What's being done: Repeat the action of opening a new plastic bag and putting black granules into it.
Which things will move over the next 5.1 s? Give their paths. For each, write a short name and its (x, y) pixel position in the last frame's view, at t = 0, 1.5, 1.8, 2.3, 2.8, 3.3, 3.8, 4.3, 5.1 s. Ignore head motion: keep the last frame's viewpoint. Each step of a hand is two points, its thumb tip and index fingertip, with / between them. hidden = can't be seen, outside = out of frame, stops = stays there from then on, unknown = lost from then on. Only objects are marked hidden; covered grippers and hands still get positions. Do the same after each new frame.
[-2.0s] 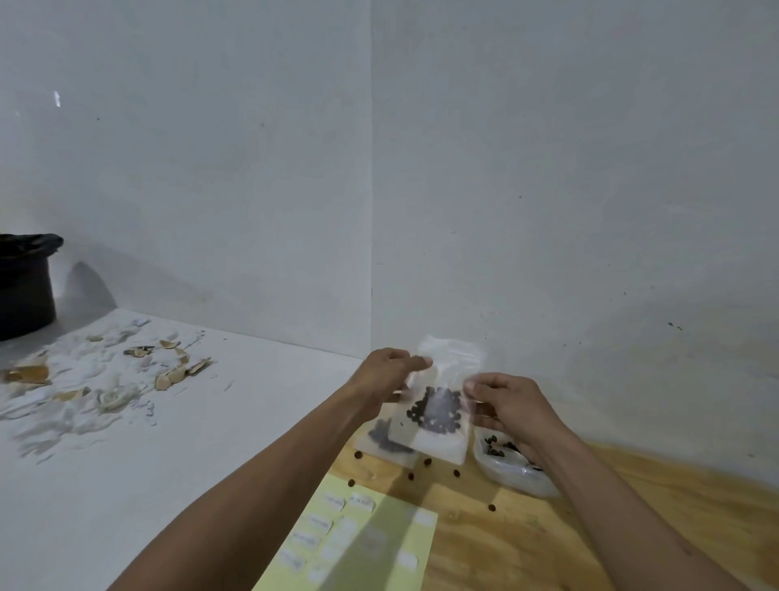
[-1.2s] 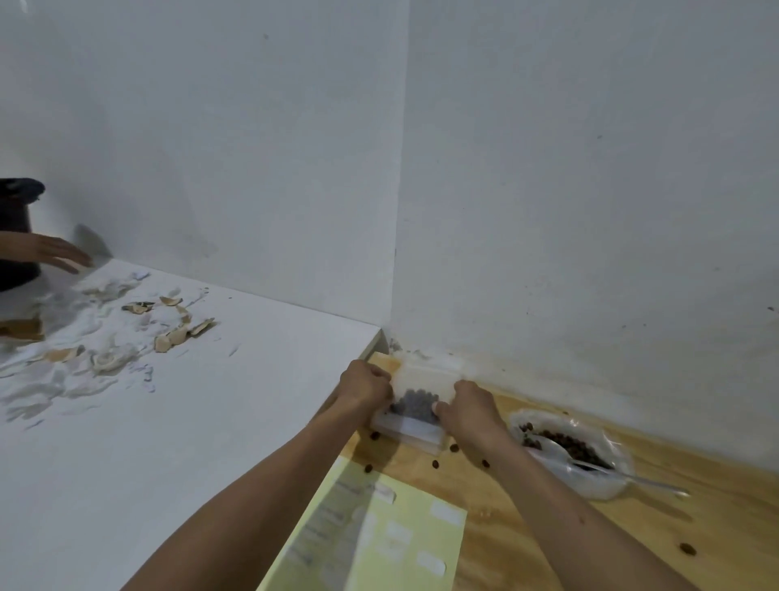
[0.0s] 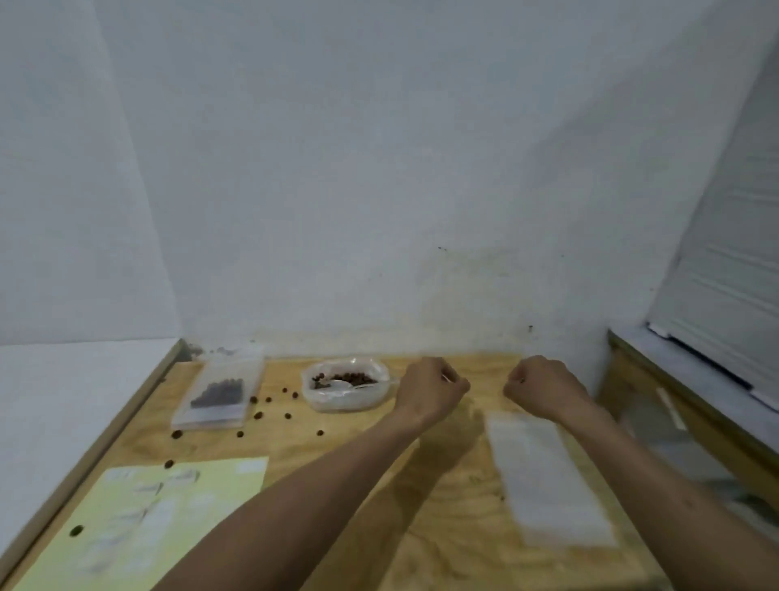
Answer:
clear zip bag for black granules: (548, 478) (339, 323) (313, 334) (298, 330) (315, 325) (319, 324) (313, 340) (282, 379) (277, 415)
metal spoon: (363, 385) (363, 385) (363, 385) (363, 385) (363, 385) (363, 385) (363, 385) (363, 385) (360, 361)
left hand: (465, 382)/(462, 393) (345, 284)/(339, 294) (296, 307)/(300, 316) (277, 311)/(284, 320) (290, 291)/(296, 299) (321, 352)/(317, 282) (338, 358)/(312, 308) (337, 354)/(308, 316) (333, 367)/(303, 375)
right hand: (509, 392)/(517, 404) (344, 275)/(347, 292) (296, 285)/(304, 316) (316, 306)/(322, 317) (335, 300)/(325, 297) (358, 316)/(346, 317) (328, 329)/(338, 331) (353, 314)/(354, 319) (381, 337)/(379, 354)

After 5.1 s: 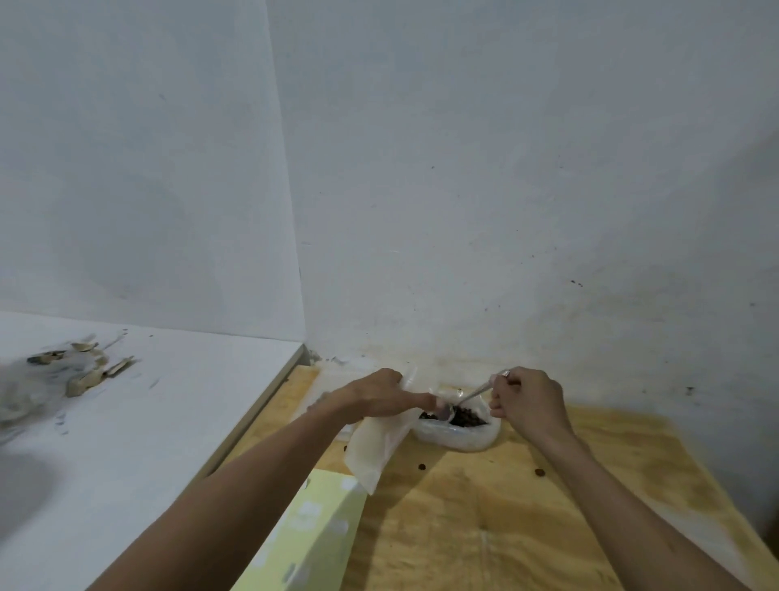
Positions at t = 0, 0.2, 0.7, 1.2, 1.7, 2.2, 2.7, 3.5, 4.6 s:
clear zip bag for black granules: (381, 439) (380, 439) (382, 437) (379, 422) (382, 430) (392, 435) (390, 425) (389, 442) (395, 428)
metal spoon: (469, 397) (491, 382) (486, 414) (487, 362) (486, 344) (486, 412) (489, 354) (494, 402) (474, 337)
left hand: (441, 400)/(409, 401) (442, 403)/(406, 400) (444, 402)/(409, 390) (437, 390)/(410, 378) (447, 401)/(414, 390) (452, 397)/(415, 396) (445, 388)/(410, 379) (455, 411)/(421, 405) (449, 391)/(417, 375)
right hand: (495, 375)/(492, 394) (516, 357)/(512, 372) (522, 391)/(512, 409) (539, 343)/(526, 357) (524, 313)/(517, 331) (522, 393)/(512, 409) (541, 336)/(526, 351) (526, 382)/(520, 402) (517, 309)/(506, 325)

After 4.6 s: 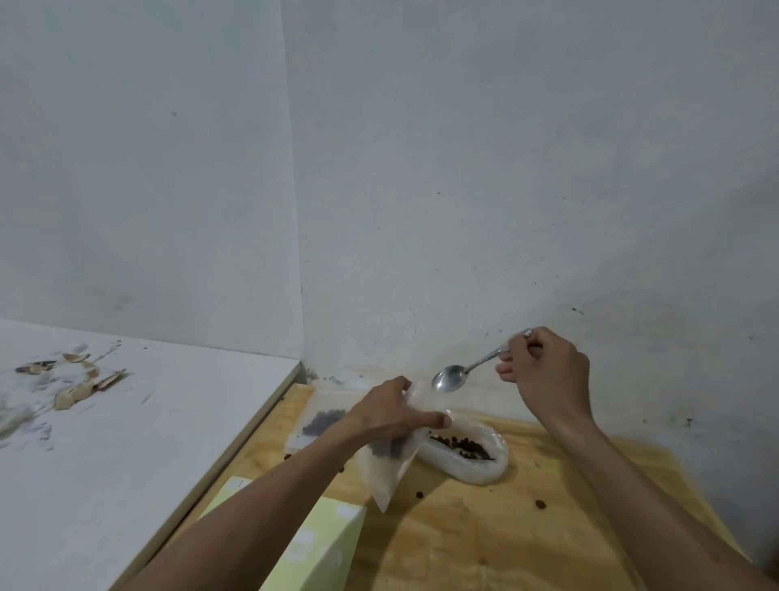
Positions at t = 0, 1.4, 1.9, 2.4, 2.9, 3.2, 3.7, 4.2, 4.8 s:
clear zip bag for black granules: (393, 453) (420, 401) (396, 423) (367, 404) (355, 401) (329, 399) (317, 413) (323, 412) (337, 428)
metal spoon: (477, 363) (502, 447) stops
left hand: (450, 418)/(416, 399) (406, 334)/(410, 346) (414, 343)/(416, 358) (374, 333)/(374, 356) (353, 353)/(335, 372) (316, 396)/(316, 392) (312, 412)/(304, 414) (314, 379)/(309, 377) (586, 485)/(577, 486)
right hand: (520, 336)/(509, 351) (450, 389)/(450, 378) (424, 359)/(425, 366) (415, 369)/(415, 376) (387, 397)/(383, 405) (361, 397)/(362, 411) (340, 414)/(350, 426) (369, 391)/(381, 407) (654, 480)/(679, 498)

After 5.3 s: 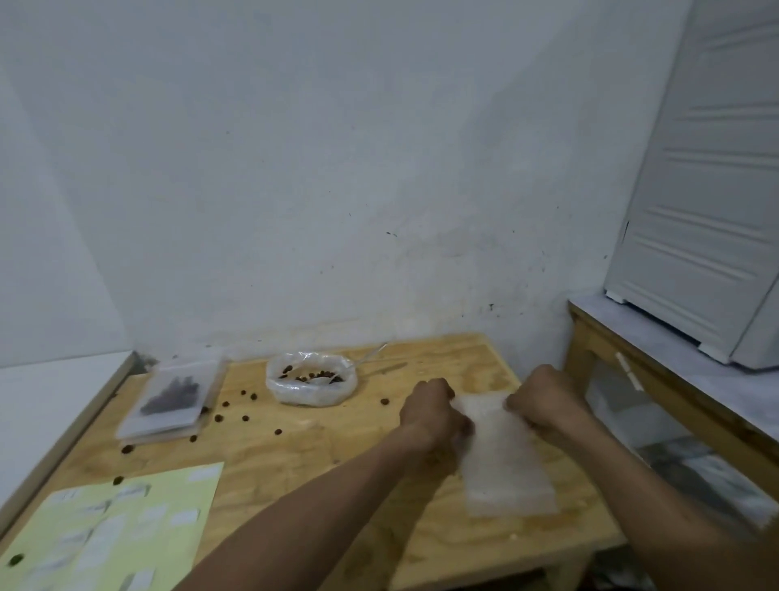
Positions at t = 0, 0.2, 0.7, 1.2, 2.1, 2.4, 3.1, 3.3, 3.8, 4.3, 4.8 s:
clear zip bag for black granules: (502, 453) (500, 444) (348, 294) (260, 307) (251, 309) (252, 295) (243, 304) (241, 311) (250, 332) (237, 384) (250, 402)
left hand: (471, 419)/(448, 392) (466, 399)/(447, 391) (336, 269)/(330, 272) (260, 274)/(249, 284) (235, 281)/(245, 284) (255, 280)/(240, 258) (267, 321)/(243, 268) (271, 331)/(243, 274) (289, 352)/(263, 295) (293, 352)/(264, 325) (305, 359)/(278, 370)
right hand: (513, 407)/(531, 405) (502, 385)/(517, 391) (368, 240)/(372, 276) (260, 260)/(260, 282) (263, 277)/(265, 287) (274, 277)/(257, 276) (276, 290)/(256, 285) (259, 286)/(253, 276) (254, 324)/(253, 324) (346, 307)/(377, 304) (349, 339)/(352, 351)

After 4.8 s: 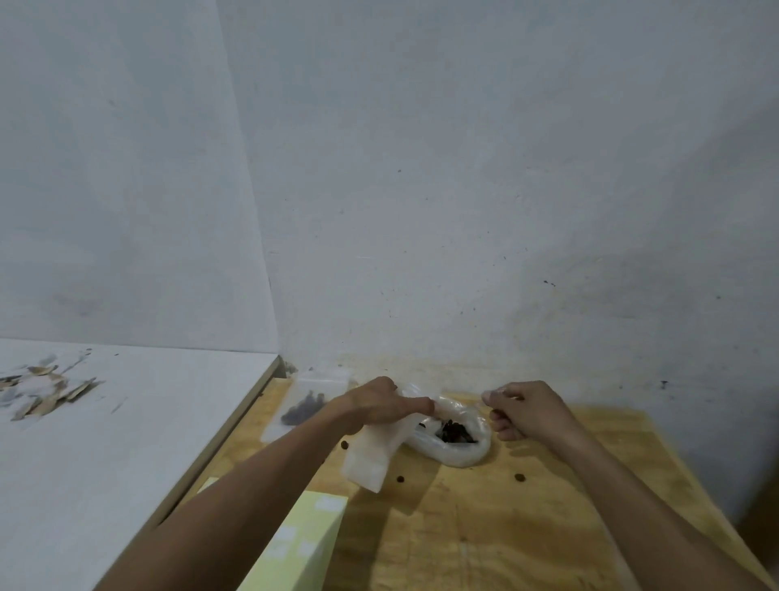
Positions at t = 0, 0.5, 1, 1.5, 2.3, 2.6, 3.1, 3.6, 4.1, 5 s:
clear zip bag for black granules: (380, 442) (381, 429) (372, 440) (362, 430) (371, 444) (378, 438) (369, 436) (369, 440) (375, 440) (375, 433)
metal spoon: (477, 420) (481, 406) (481, 425) (473, 375) (463, 399) (469, 414) (462, 361) (454, 347) (463, 411) (431, 342)
left hand: (440, 411)/(405, 410) (440, 388)/(401, 397) (433, 401)/(402, 409) (414, 396)/(385, 387) (423, 398)/(386, 389) (428, 391)/(389, 390) (417, 390)/(385, 394) (422, 398)/(393, 396) (425, 391)/(394, 402) (423, 388)/(394, 381)
right hand: (487, 396)/(489, 410) (508, 379)/(513, 402) (530, 407)/(512, 426) (526, 367)/(511, 384) (488, 368)/(490, 390) (505, 400)/(494, 425) (513, 350)/(502, 363) (493, 317)/(492, 343) (500, 395)/(491, 419) (469, 312)/(463, 336)

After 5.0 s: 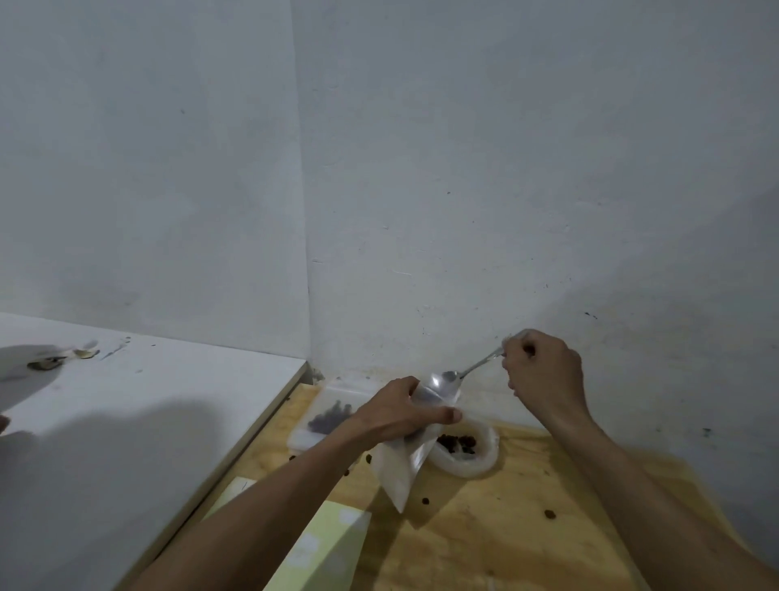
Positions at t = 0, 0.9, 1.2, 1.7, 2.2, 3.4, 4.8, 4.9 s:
clear zip bag for black granules: (405, 451) (408, 414) (426, 392) (413, 410) (397, 419) (330, 396) (331, 419) (331, 419)
metal spoon: (475, 366) (493, 445) stops
left hand: (458, 410)/(427, 399) (440, 359)/(409, 362) (438, 323)/(413, 331) (412, 338)/(415, 346) (407, 346)/(410, 356) (314, 391)/(311, 394) (527, 428)/(526, 431) (589, 482)/(573, 472)
right hand: (511, 338)/(503, 361) (492, 409)/(514, 391) (443, 399)/(454, 419) (438, 346)/(448, 328) (417, 352)/(418, 360) (355, 394)/(360, 407) (592, 444)/(622, 468) (656, 497)/(693, 515)

